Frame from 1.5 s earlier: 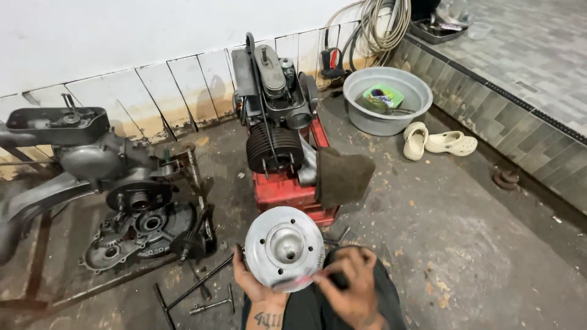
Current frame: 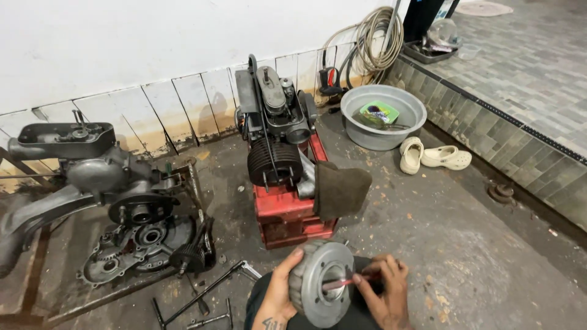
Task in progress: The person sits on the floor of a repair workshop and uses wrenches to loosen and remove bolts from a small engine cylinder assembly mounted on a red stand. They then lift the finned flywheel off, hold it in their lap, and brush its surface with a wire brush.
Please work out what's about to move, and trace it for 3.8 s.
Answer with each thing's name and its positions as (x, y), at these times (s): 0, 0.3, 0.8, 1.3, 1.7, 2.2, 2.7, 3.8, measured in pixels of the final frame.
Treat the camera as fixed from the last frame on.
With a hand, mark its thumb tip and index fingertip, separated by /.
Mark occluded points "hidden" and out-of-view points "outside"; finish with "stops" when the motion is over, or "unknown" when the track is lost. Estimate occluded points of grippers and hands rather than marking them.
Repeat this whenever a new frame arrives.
red-handled wire brush: (353, 280) (357, 278) (357, 281) (357, 280) (364, 256) (357, 255) (356, 253) (365, 273)
left hand: (296, 250)/(315, 246) (304, 251)/(321, 248) (299, 247)/(315, 242) (305, 260)/(313, 243) (300, 252)/(310, 243) stops
right hand: (356, 277)/(366, 272) (365, 273)/(373, 266) (365, 271)/(370, 268) (364, 268)/(368, 261) (362, 253)/(366, 250) (358, 250)/(362, 247) (356, 248)/(359, 247) (367, 272)/(368, 268)

